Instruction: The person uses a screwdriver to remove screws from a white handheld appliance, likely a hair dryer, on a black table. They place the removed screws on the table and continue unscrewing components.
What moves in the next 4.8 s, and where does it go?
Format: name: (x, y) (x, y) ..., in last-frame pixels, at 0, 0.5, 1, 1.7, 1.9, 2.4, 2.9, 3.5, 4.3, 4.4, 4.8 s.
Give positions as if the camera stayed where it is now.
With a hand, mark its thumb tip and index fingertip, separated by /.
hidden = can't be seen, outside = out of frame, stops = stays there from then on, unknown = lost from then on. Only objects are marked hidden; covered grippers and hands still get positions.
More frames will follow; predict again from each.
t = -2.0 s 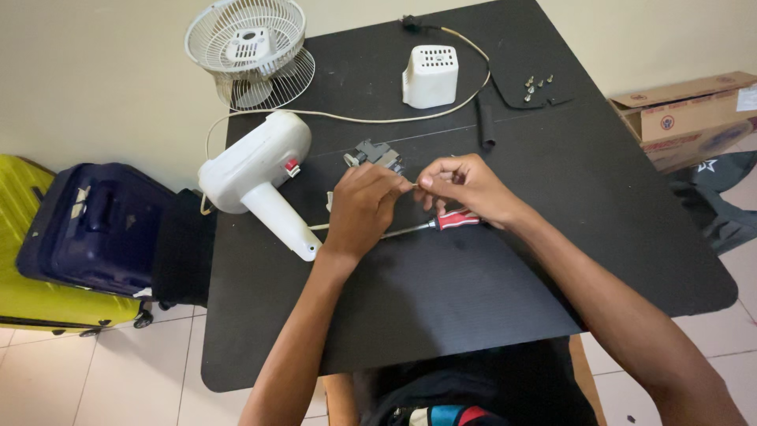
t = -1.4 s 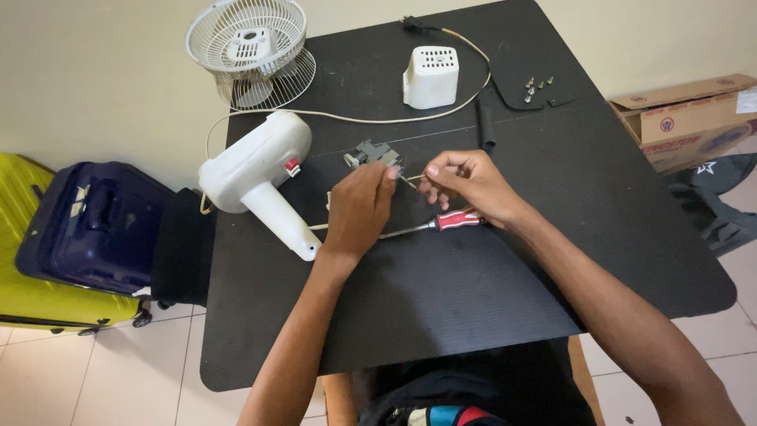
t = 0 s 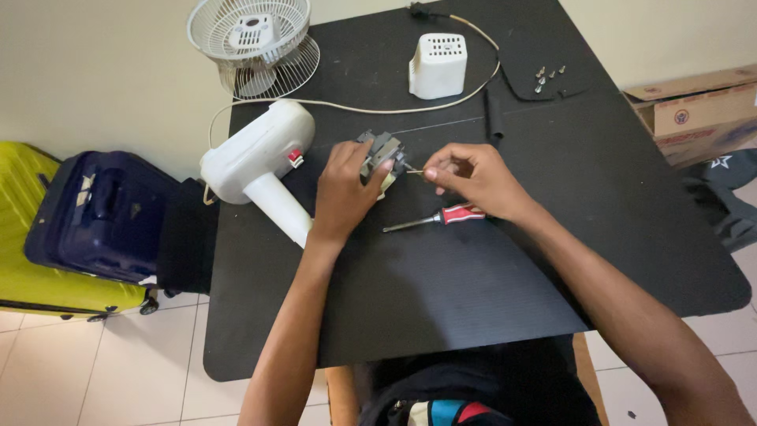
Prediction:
grey fan motor with yellow coil: (381, 160) (382, 163) (394, 169) (394, 166) (396, 166) (396, 167) (397, 167) (396, 167) (395, 168) (395, 167) (385, 161)
red and white screwdriver: (447, 215) (447, 215) (447, 215) (447, 215) (447, 215) (447, 215) (447, 215) (447, 215) (447, 215) (444, 218) (445, 200)
left hand: (390, 162)/(370, 141) (379, 153)/(366, 140) (381, 153)/(373, 145) (378, 152)/(379, 136) (377, 155)/(384, 133) (381, 155)/(388, 133) (382, 157)/(389, 135) (381, 155)/(387, 134) (379, 153)/(386, 133) (379, 154)/(384, 134) (365, 150)/(371, 129)
right hand: (428, 175)/(427, 173) (427, 182)/(430, 174) (425, 186)/(424, 176) (420, 184)/(419, 173) (416, 186)/(417, 175) (412, 185)/(436, 185) (416, 187)/(428, 179) (412, 190)/(431, 182) (441, 229)/(451, 199) (452, 236)/(443, 197) (454, 212)/(450, 202)

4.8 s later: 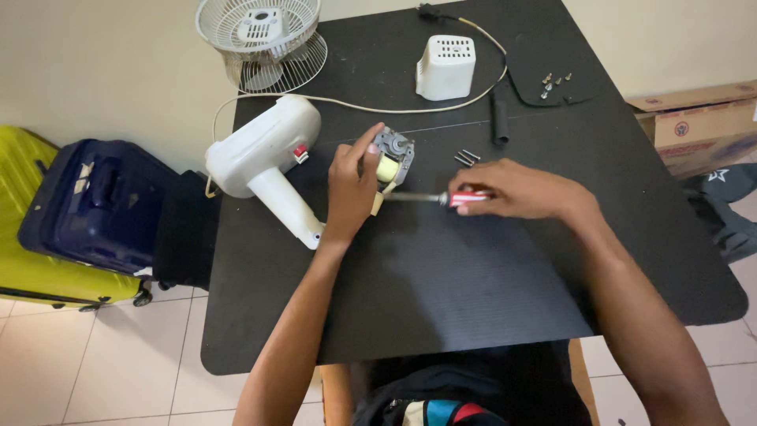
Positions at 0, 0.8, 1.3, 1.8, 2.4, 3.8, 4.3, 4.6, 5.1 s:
red and white screwdriver: (455, 199) (423, 165) (450, 161) (450, 172) (447, 171) (472, 170) (481, 173) (484, 173) (476, 172)
right hand: (460, 212)/(456, 203) (533, 219)/(466, 165) (486, 175)/(483, 148) (462, 176)/(461, 160) (458, 184)/(464, 155) (484, 179)/(478, 162) (463, 187)/(474, 170) (469, 188)/(479, 168) (469, 197)/(480, 171)

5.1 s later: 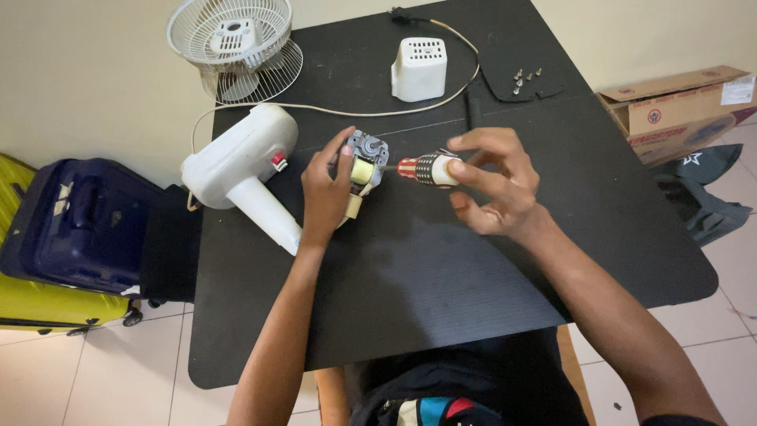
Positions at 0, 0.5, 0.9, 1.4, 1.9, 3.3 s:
red and white screwdriver: (410, 168) (409, 167) (413, 170) (409, 172) (408, 173) (400, 185)
right hand: (443, 194)/(449, 168) (449, 182)/(450, 161) (437, 198)/(463, 169) (429, 194)/(454, 172) (425, 199)/(454, 172) (423, 214)/(423, 210)

